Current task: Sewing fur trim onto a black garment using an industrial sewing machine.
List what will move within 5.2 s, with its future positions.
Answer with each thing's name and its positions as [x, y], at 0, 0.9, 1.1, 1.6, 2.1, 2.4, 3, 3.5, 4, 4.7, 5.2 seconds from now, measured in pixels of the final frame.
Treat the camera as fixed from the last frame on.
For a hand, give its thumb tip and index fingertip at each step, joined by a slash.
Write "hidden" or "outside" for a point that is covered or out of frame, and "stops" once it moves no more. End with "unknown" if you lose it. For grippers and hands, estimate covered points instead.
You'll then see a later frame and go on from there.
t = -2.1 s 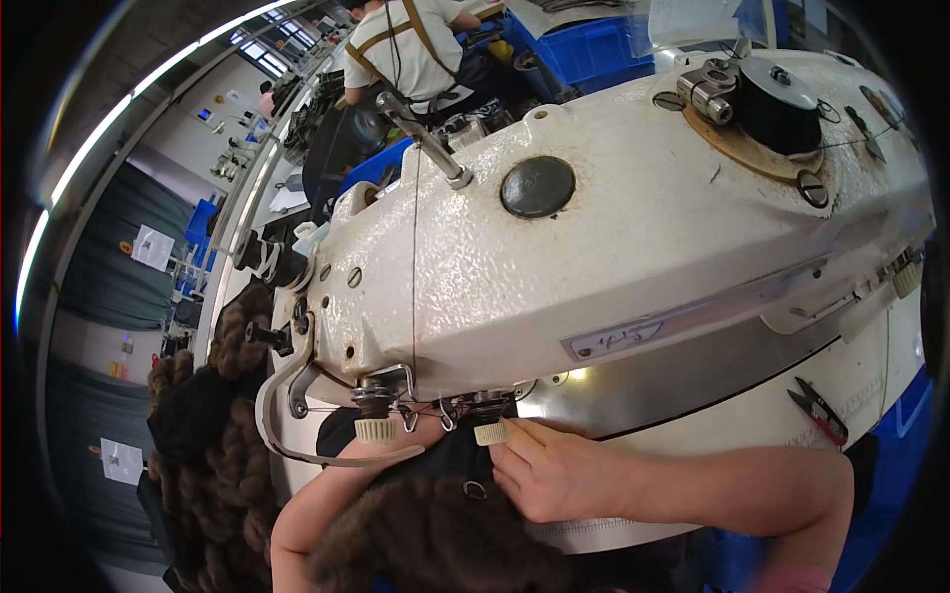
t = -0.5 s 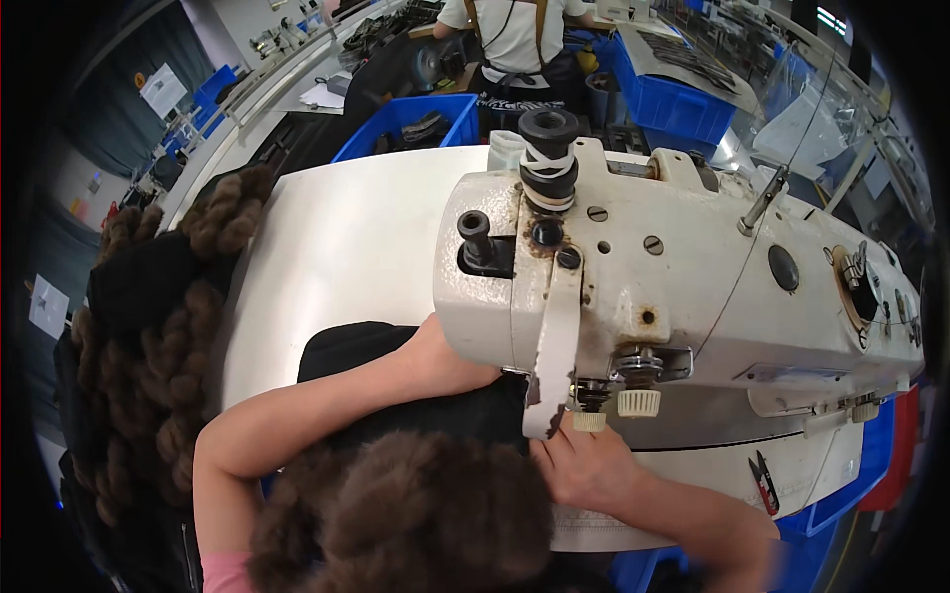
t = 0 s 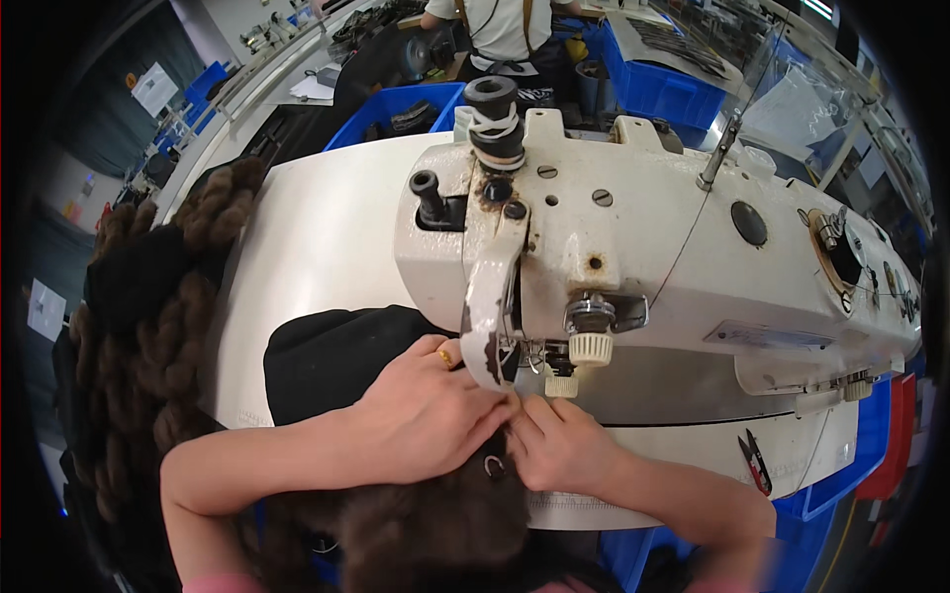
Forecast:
black bag with brown fur handle: [371, 382] [371, 393] [372, 393] [372, 396] [377, 395] [379, 392] [379, 391] [365, 395] [384, 444] [379, 384] [367, 400]
left hand: [495, 415]/[502, 389] [505, 394]/[515, 367] [510, 392]/[514, 355] [509, 398]/[514, 361] [515, 395]/[518, 357] [515, 392]/[515, 356] [502, 392]/[508, 361] [489, 392]/[499, 357] [441, 387]/[446, 383] [464, 320]/[457, 339] [455, 396]/[459, 381]
right hand: [533, 448]/[522, 423] [567, 372]/[578, 373] [604, 333]/[582, 351] [597, 320]/[579, 341] [585, 366]/[584, 364] [571, 366]/[574, 363] [557, 364]/[572, 374] [543, 375]/[549, 389] [475, 452]/[466, 438] [471, 408]/[462, 419] [450, 435]/[484, 437]

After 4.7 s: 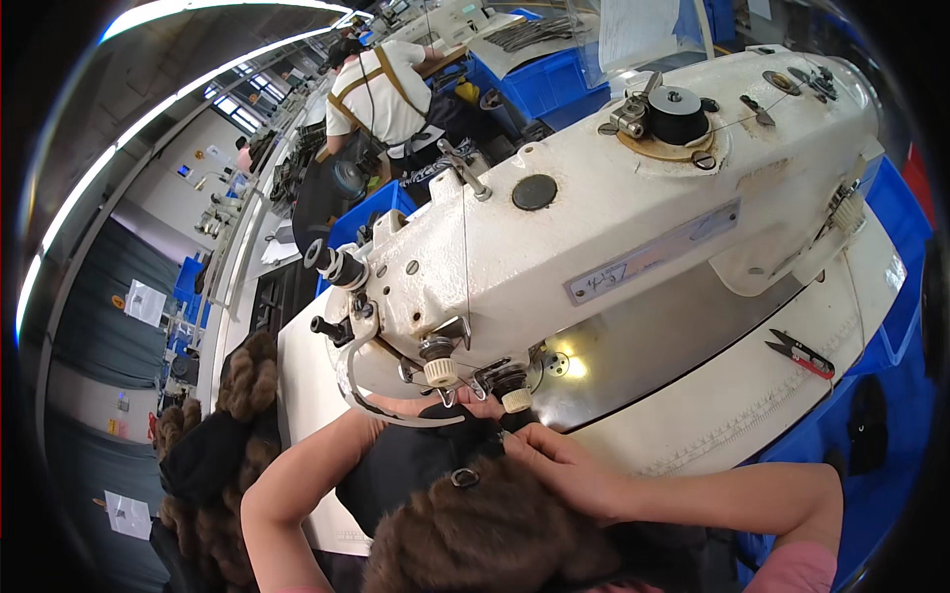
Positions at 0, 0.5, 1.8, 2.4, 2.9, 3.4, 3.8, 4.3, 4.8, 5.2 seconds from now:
black bag with brown fur handle: [427, 463] [419, 477] [439, 479] [449, 458] [466, 468] [463, 478] [473, 471] [471, 476] [473, 500] [428, 467]
left hand: [476, 382]/[478, 399] [486, 445]/[489, 432] [440, 461]/[471, 430] [441, 442]/[476, 413] [465, 449]/[490, 423] [444, 462]/[480, 438] [462, 448]/[479, 422] [471, 449]/[484, 423] [504, 458]/[514, 438] [520, 452]/[523, 421]
right hand: [504, 448]/[508, 461] [499, 478]/[533, 467] [494, 472]/[493, 442] [487, 431]/[481, 430] [509, 446]/[511, 469] [511, 449]/[513, 473] [495, 447]/[498, 467] [509, 432]/[525, 419] [561, 442]/[559, 436] [577, 432]/[550, 425]

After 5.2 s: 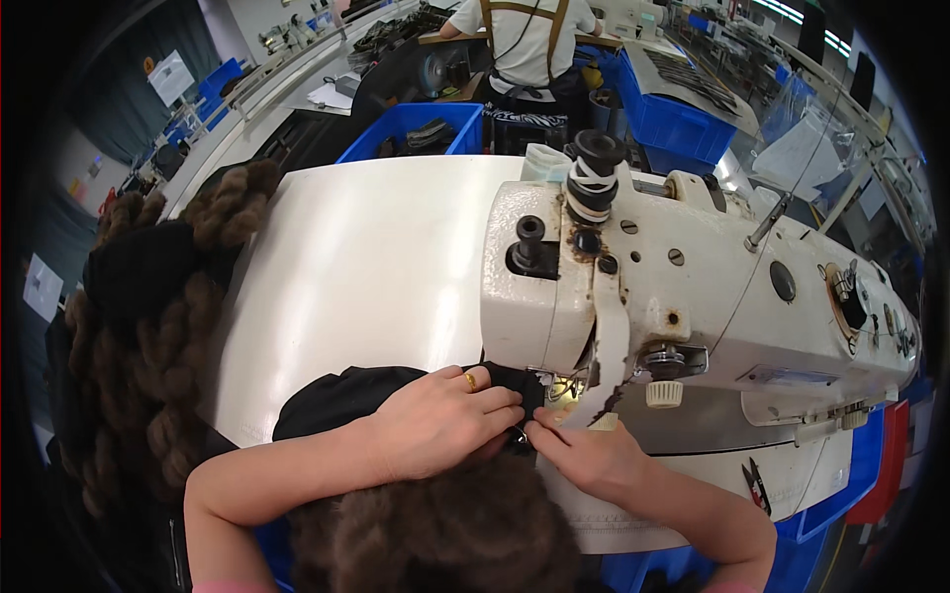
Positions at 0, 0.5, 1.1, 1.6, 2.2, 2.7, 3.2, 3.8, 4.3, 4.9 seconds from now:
black bag with brown fur handle: [386, 408] [389, 411] [390, 409] [389, 398] [379, 409] [380, 430] [385, 417] [386, 412] [483, 447] [447, 484]
left hand: [496, 441]/[514, 413] [501, 442]/[518, 416] [503, 441]/[529, 402] [507, 430]/[526, 395] [508, 446]/[517, 420] [505, 444]/[512, 412] [515, 439]/[529, 415] [510, 426]/[534, 396] [482, 379]/[486, 358] [494, 540]/[519, 535]
right hand: [552, 447]/[531, 428] [565, 443]/[545, 429] [559, 454]/[546, 429] [563, 453]/[543, 425] [559, 436]/[560, 430] [564, 441]/[565, 439] [568, 436]/[568, 436] [564, 425]/[547, 401] [545, 410]/[539, 388] outside/[511, 514]

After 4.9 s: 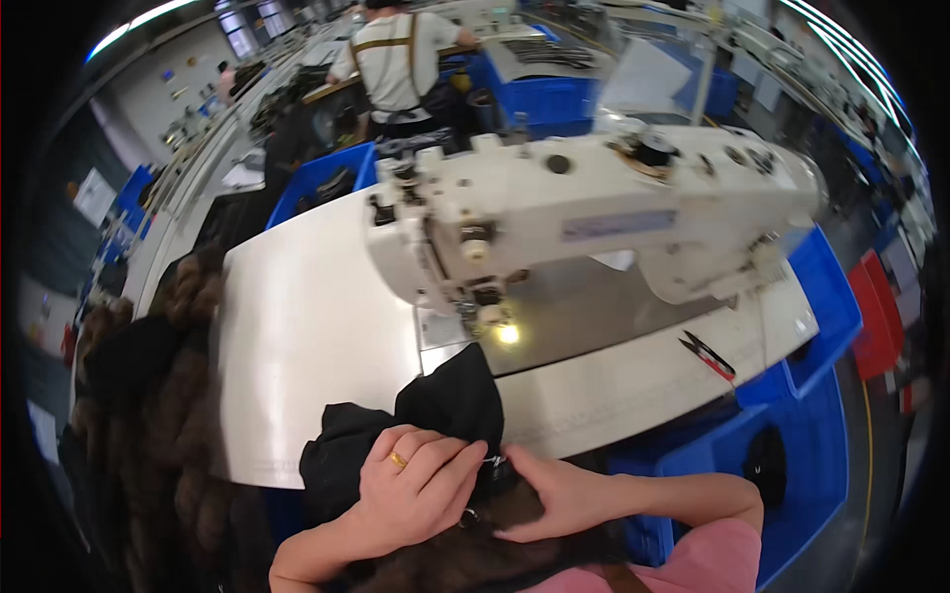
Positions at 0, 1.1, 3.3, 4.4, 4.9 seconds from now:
black bag with brown fur handle: hidden hidden [290, 423] [373, 439] [390, 439]
left hand: [470, 463]/[481, 444] [414, 505]/[419, 477] [336, 423]/[326, 424] [363, 481]/[355, 462] [374, 487]/[361, 467]
right hand: [502, 536]/[485, 449] [564, 459]/[540, 447] [471, 392]/[449, 372] [347, 457]/[333, 444] [362, 448]/[348, 436]

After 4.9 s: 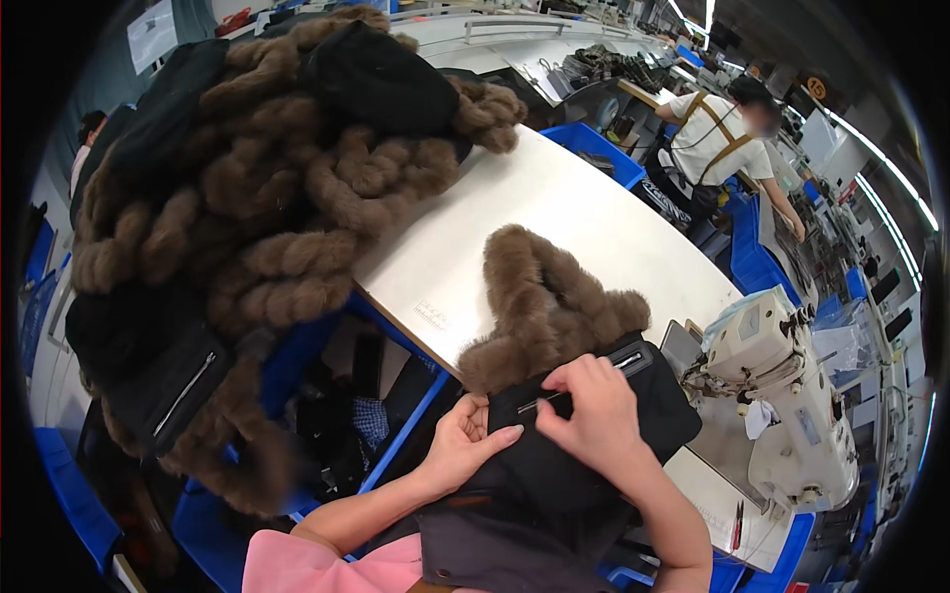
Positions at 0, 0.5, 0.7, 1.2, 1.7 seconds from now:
black bag with brown fur handle: [586, 415] [581, 438] [576, 440] [580, 441] [587, 445]
left hand: [518, 431]/[507, 402] [507, 445]/[496, 419] [507, 450]/[493, 426] [504, 455]/[487, 432] [498, 468]/[487, 438]
right hand: [555, 399]/[563, 384] [578, 409]/[595, 359] [580, 403]/[595, 351] [624, 379]/[630, 339] [540, 456]/[570, 427]

